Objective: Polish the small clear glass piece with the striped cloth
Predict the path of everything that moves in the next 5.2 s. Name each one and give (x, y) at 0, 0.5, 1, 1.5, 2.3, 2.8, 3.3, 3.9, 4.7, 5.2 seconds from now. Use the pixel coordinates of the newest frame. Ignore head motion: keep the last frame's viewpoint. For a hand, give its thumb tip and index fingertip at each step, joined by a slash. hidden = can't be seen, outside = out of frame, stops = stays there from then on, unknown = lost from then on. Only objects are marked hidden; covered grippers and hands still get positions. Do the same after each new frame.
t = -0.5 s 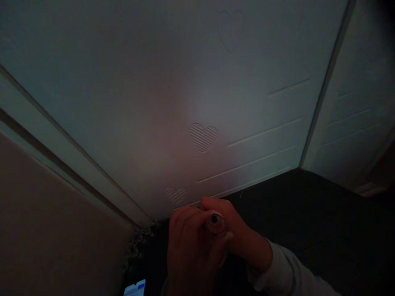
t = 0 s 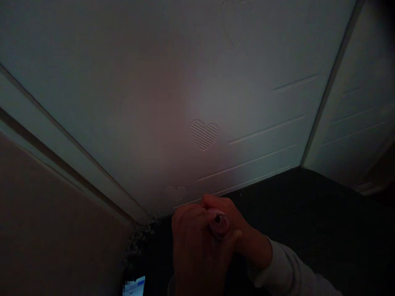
small clear stemmed glass: (218, 223) (218, 223) (215, 223) (186, 210) (183, 207) (182, 209) (186, 204) (190, 203) (179, 200) (188, 202)
pink and white striped cloth: (220, 238) (217, 240) (225, 250) (217, 243) (211, 193) (237, 174) (232, 186) (202, 201) (199, 206) (207, 205)
left hand: (230, 224)/(216, 216) (230, 225)/(215, 220) (226, 233)/(215, 218) (189, 215)/(180, 203) (181, 212)/(169, 202) (174, 214)/(165, 206) (179, 210)/(166, 201) (194, 211)/(185, 200) (176, 200)/(168, 199) (194, 204)/(180, 200)
right hand: (195, 220)/(207, 219) (193, 224)/(203, 222) (198, 226)/(203, 227) (194, 222)/(187, 207) (219, 175)/(213, 183) (251, 158)/(247, 154) (233, 163)/(225, 168) (200, 188)/(202, 203) (203, 189)/(200, 202) (205, 185)/(194, 186)

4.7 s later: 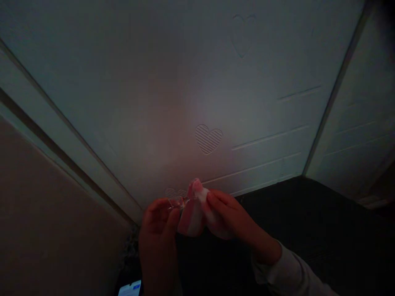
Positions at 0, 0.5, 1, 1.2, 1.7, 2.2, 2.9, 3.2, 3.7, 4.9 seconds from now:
small clear stemmed glass: (180, 203) (189, 206) (179, 199) (182, 200) (194, 207) (213, 214) (213, 215) (212, 218) (215, 220) (208, 211)
pink and white striped cloth: (199, 210) (208, 210) (200, 216) (205, 217) (210, 221) (220, 229) (221, 233) (221, 242) (228, 247) (216, 240)
left hand: (177, 203)/(169, 202) (195, 209)/(181, 204) (177, 205)/(166, 202) (176, 206)/(165, 202) (199, 210)/(187, 202) (215, 222)/(212, 210) (215, 227)/(210, 214) (214, 227)/(209, 214) (211, 229)/(208, 216) (204, 208)/(199, 211)
right hand: (204, 193)/(201, 206) (206, 190)/(195, 190) (205, 198)/(198, 202) (207, 199)/(198, 201) (211, 188)/(202, 198) (210, 189)/(211, 202) (212, 197)/(207, 193) (214, 200)/(211, 207) (216, 199)/(224, 216) (213, 196)/(213, 204)

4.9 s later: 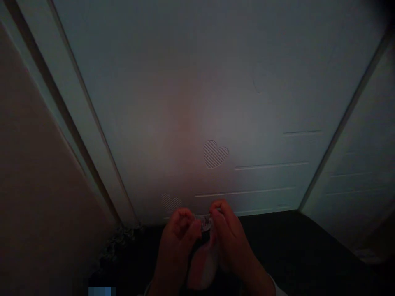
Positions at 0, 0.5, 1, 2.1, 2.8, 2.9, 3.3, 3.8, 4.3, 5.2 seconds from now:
small clear stemmed glass: (204, 223) (186, 225) (191, 224) (189, 220) (183, 212) (185, 213) (197, 212) (191, 217) (197, 223) (204, 218)
pink and white striped cloth: (206, 256) (194, 253) (200, 258) (208, 233) (210, 228) (210, 229) (212, 230) (208, 237) (216, 256) (210, 240)
left hand: (201, 219)/(194, 221) (183, 218)/(174, 216) (195, 227)/(182, 218) (190, 211)/(186, 207) (187, 211)/(180, 211) (188, 211)/(181, 208) (199, 217)/(199, 209) (194, 222)/(191, 209) (200, 231)/(197, 212) (188, 212)/(191, 210)
right hand: (211, 209)/(209, 217) (196, 220)/(192, 209) (201, 217)/(193, 225) (217, 196)/(208, 208) (220, 192)/(212, 201) (220, 193)/(212, 201) (217, 195)/(209, 200) (207, 218)/(200, 203) (210, 225)/(207, 221) (211, 220)/(207, 214)

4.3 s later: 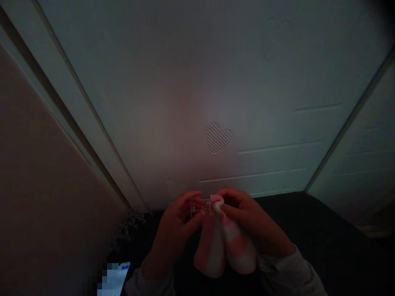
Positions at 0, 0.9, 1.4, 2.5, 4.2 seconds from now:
small clear stemmed glass: (203, 206) (209, 201) (209, 203) (208, 204) (190, 189)
pink and white striped cloth: (222, 235) (216, 222) (218, 219) (215, 218) (225, 212)
left hand: (206, 214)/(203, 197) (193, 197)/(196, 195) (193, 199)/(194, 196) (194, 201)/(195, 195) (179, 193)/(184, 192)
right hand: (216, 208)/(213, 204) (217, 203)/(212, 198) (216, 205)/(209, 196) (216, 208)/(210, 194) (227, 182)/(228, 181)

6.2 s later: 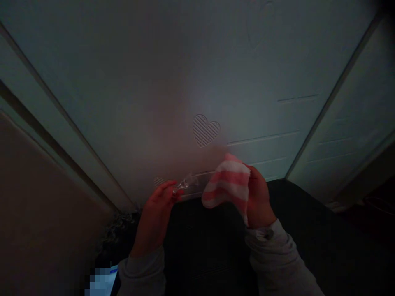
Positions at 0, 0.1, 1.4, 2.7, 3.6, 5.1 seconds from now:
small clear stemmed glass: (185, 185) (194, 182) (210, 193) (208, 193) (191, 203) (202, 205)
pink and white striped cloth: (229, 186) (224, 182) (238, 192) (216, 206) (206, 208) (216, 218)
left hand: (175, 185)/(176, 182) (184, 186)/(183, 182) (206, 199)/(205, 193) (208, 199)/(208, 189) (186, 189)/(188, 210) (198, 204)/(193, 205)
right hand: (238, 164)/(235, 163) (234, 165)/(230, 164) (239, 163)/(240, 165) (213, 174)/(217, 189) (192, 205)/(199, 200) (197, 220)/(203, 204)

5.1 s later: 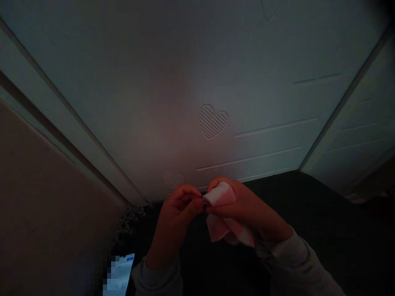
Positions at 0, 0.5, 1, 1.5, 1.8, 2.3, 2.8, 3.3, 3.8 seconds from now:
small clear stemmed glass: (209, 200) (203, 194) (202, 196) (201, 197) (200, 196) (200, 195) (200, 194) (195, 192) (199, 189)
pink and white striped cloth: (224, 213) (219, 203) (219, 205) (217, 206) (217, 206) (216, 205) (218, 211) (215, 213) (214, 198)
left hand: (205, 199)/(200, 200) (195, 188)/(199, 189) (192, 181)/(193, 210) (192, 184)/(195, 210) (192, 182)/(191, 209) (191, 182)/(194, 205) (190, 182)/(191, 206) (184, 179)/(187, 199) (191, 185)/(190, 200)
right hand: (204, 215)/(210, 199) (203, 201)/(209, 194) (199, 203)/(209, 198) (198, 207)/(207, 196) (197, 207)/(205, 194) (197, 211)/(204, 195) (213, 198)/(207, 192) (211, 194)/(201, 191) (217, 191)/(203, 185)

